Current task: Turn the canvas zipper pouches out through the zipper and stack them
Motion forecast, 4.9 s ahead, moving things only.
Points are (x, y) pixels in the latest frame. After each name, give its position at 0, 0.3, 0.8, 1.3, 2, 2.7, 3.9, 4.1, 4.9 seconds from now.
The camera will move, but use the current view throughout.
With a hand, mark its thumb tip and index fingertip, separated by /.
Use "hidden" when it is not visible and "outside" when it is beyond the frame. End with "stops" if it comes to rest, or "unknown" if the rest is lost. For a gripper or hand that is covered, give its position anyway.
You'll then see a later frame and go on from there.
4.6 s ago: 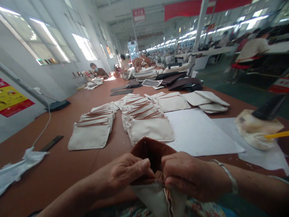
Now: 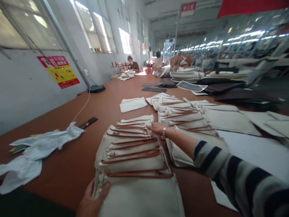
cream canvas zipper pouch: (139, 198) outside outside hidden hidden hidden hidden hidden hidden
fanned stack of canvas pouches: (132, 154) (140, 166) (156, 170) stops
left hand: (104, 180)/(96, 179) (137, 187)/(143, 174) (190, 208)/(186, 210) unknown

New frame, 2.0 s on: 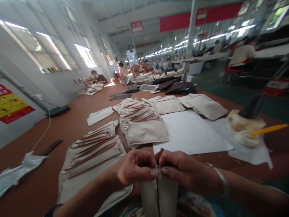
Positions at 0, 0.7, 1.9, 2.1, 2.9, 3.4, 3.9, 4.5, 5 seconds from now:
cream canvas zipper pouch: (159, 192) (160, 177) (158, 174) (157, 175) (158, 180) (161, 182) (165, 180) (161, 180) (160, 179)
left hand: (158, 177)/(153, 172) (162, 164)/(158, 169) (157, 158)/(156, 163) (157, 157)/(154, 163) (164, 167)/(157, 168) (160, 173)/(158, 171) (156, 160)/(156, 166) (143, 157)/(144, 163) (157, 167)/(157, 171)
right hand: (164, 172)/(162, 174) (160, 169)/(163, 165) (163, 160)/(161, 158) (161, 163)/(160, 158) (163, 169)/(164, 165) (167, 169)/(164, 169) (163, 166)/(165, 169) (161, 172)/(167, 172) (162, 166)/(165, 168)

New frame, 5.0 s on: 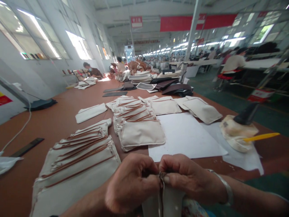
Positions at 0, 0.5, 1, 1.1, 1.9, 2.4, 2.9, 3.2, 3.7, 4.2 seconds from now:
cream canvas zipper pouch: (163, 198) (164, 199) (163, 196) (162, 196) (168, 193) (169, 189) (170, 188) (167, 188) (168, 188) (164, 187)
left hand: (158, 181)/(157, 186) (157, 177)/(154, 186) (158, 177)/(158, 183) (158, 177)/(159, 181) (159, 166)/(161, 172) (155, 160)/(159, 168) (159, 162)/(160, 172) (154, 165)/(156, 171) (165, 172)/(162, 181) (164, 167)/(161, 177)
right hand: (165, 182)/(168, 183) (167, 173)/(164, 175) (166, 176)/(165, 178) (165, 176)/(165, 177) (168, 171)/(164, 175) (169, 170)/(164, 173) (169, 173)/(166, 175) (172, 175)/(170, 176) (172, 171)/(168, 170) (174, 177)/(170, 181)

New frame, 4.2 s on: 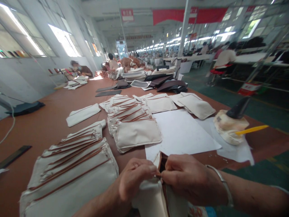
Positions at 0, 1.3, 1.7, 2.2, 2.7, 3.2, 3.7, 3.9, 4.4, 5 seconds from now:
cream canvas zipper pouch: (160, 193) (164, 200) (157, 207) (150, 189) (153, 189) (158, 190) (158, 191) (158, 193) (159, 194) (158, 195)
left hand: (159, 172)/(157, 182) (166, 187)/(148, 193) (141, 182)/(129, 192) outside/(150, 197) (161, 206)/(155, 193) (156, 184)/(155, 189) (155, 174)/(149, 187) (161, 189)/(153, 189) (156, 185)/(156, 190) (154, 185)/(153, 193)
right hand: (170, 181)/(166, 186) (169, 154)/(159, 142) (155, 188)/(160, 176) (166, 180)/(153, 168) (162, 191)/(164, 190) (161, 180)/(163, 180) (164, 193)/(163, 183) (164, 187)/(167, 187) (167, 190)/(166, 187) (165, 180)/(163, 185)

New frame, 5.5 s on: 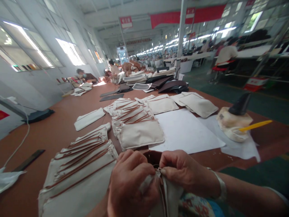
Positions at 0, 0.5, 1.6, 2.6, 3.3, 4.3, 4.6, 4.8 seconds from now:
cream canvas zipper pouch: (162, 188) (162, 190) (162, 187) (165, 182) (164, 184) (162, 186) (162, 186) (165, 184)
left hand: (154, 175)/(156, 177) (153, 175)/(153, 184) (145, 169)/(147, 176) (152, 164)/(157, 168) (154, 163)/(153, 170) (156, 177)/(161, 181) (159, 175)/(156, 183) (155, 177)/(156, 187)
right hand: (162, 174)/(164, 176) (160, 177)/(162, 181) (163, 175)/(166, 178) (160, 170)/(163, 172) (163, 173)/(164, 174) (166, 174)/(164, 179) (168, 172)/(161, 170) (166, 155)/(162, 167)

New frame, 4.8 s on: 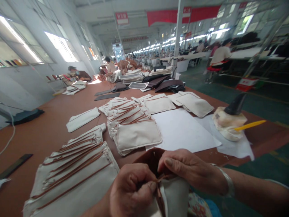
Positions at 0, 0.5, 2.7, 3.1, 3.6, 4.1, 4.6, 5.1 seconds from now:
cream canvas zipper pouch: (163, 188) (162, 187) (192, 101) stops
cream canvas zipper pouch: (72, 197) (72, 197) (81, 214) (91, 203) (148, 192) (153, 194) (156, 194) (158, 193)
left hand: (154, 187)/(155, 198) (155, 188)/(154, 199) (102, 168)/(99, 169) (106, 180)/(99, 185) (132, 186)/(129, 181) (146, 204)/(143, 190) (152, 196)/(145, 195) (155, 191)/(151, 195)
right hand: (165, 163)/(161, 175) (165, 184)/(171, 191) (163, 134)/(162, 133) (137, 155)/(132, 151) (145, 186)/(147, 178) (148, 184)/(157, 192) (152, 196)/(157, 189) (154, 190)/(159, 184)

